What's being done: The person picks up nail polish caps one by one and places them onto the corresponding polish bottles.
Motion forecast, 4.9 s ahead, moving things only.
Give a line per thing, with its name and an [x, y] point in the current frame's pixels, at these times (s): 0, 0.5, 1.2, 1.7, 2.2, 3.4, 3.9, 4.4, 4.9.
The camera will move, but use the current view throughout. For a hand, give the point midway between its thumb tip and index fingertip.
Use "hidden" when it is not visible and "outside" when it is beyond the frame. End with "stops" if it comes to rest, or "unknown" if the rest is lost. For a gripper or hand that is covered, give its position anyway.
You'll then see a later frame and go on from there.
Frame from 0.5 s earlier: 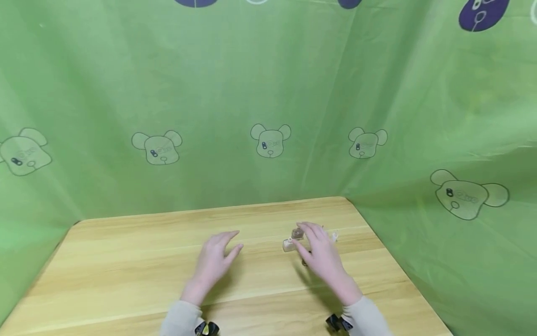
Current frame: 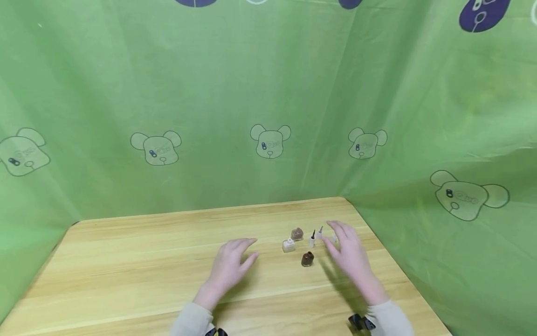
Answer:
pale nail polish bottle: [289, 245] [289, 245] [289, 245] [289, 245] [289, 245] [288, 246] [282, 245] [273, 247] [265, 249]
white cap with pale brush: [334, 239] [334, 239] [334, 239] [334, 239] [335, 238] [333, 239] [334, 244] [334, 250] [326, 261]
left hand: [270, 245] [285, 238] [294, 232] [298, 237] [302, 243] [301, 246] [295, 244] [286, 246] [277, 248]
right hand: [337, 228] [353, 220] [359, 219] [352, 230] [346, 235] [345, 237] [345, 242] [344, 249] [337, 260]

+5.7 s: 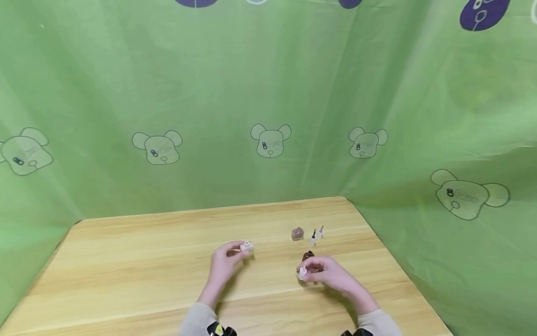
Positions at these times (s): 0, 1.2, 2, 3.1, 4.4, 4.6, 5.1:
pale nail polish bottle: [248, 248] [229, 246] [233, 247] [239, 251] [246, 255] stops
white cap with pale brush: [302, 273] [260, 242] [263, 236] [261, 241] [257, 249] [257, 249] [248, 242]
left hand: [260, 246] [242, 244] [247, 244] [256, 247] [263, 252] [264, 252] [258, 247]
right hand: [313, 272] [271, 241] [272, 236] [271, 241] [268, 249] [268, 249] [265, 234]

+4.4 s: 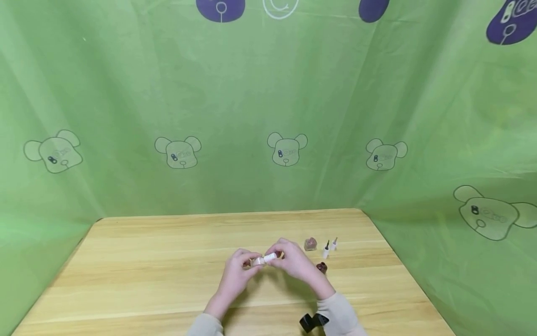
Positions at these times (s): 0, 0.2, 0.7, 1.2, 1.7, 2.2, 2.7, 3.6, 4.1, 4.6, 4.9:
white cap with pale brush: [269, 258] [269, 258] [261, 249] [262, 251] [263, 251] [266, 249] [260, 247] [264, 249] [267, 248] [262, 247] [262, 247]
right hand: [280, 258] [280, 258] [278, 243] [274, 246] [275, 247] [278, 248] [276, 237] [276, 247] [279, 247] [275, 241] [274, 243]

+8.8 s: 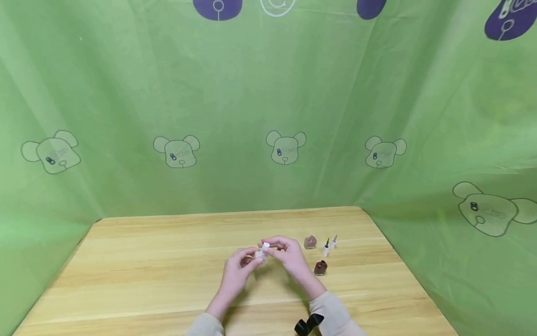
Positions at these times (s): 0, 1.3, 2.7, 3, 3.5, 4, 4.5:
pale nail polish bottle: [260, 256] [256, 254] [260, 255] [259, 254] [260, 255] [256, 252] [231, 241]
white cap with pale brush: [265, 247] [262, 246] [266, 246] [263, 245] [265, 246] [261, 245] [234, 232]
left hand: [274, 253] [270, 251] [273, 252] [272, 251] [273, 252] [269, 250] [244, 238]
right hand: [276, 244] [274, 241] [275, 240] [275, 240] [276, 242] [276, 240] [292, 228]

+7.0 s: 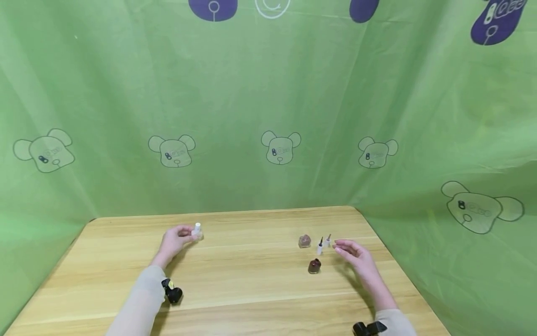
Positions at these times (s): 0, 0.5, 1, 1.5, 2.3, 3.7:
white cap with dark red brush: [320, 249] [320, 249] [320, 249] [320, 249] [320, 248] [332, 255]
left hand: [209, 232] [208, 233] [207, 233] [202, 231] [220, 244] [274, 253]
right hand: [349, 244] [344, 247] [339, 248] [336, 246] [331, 244] [344, 251]

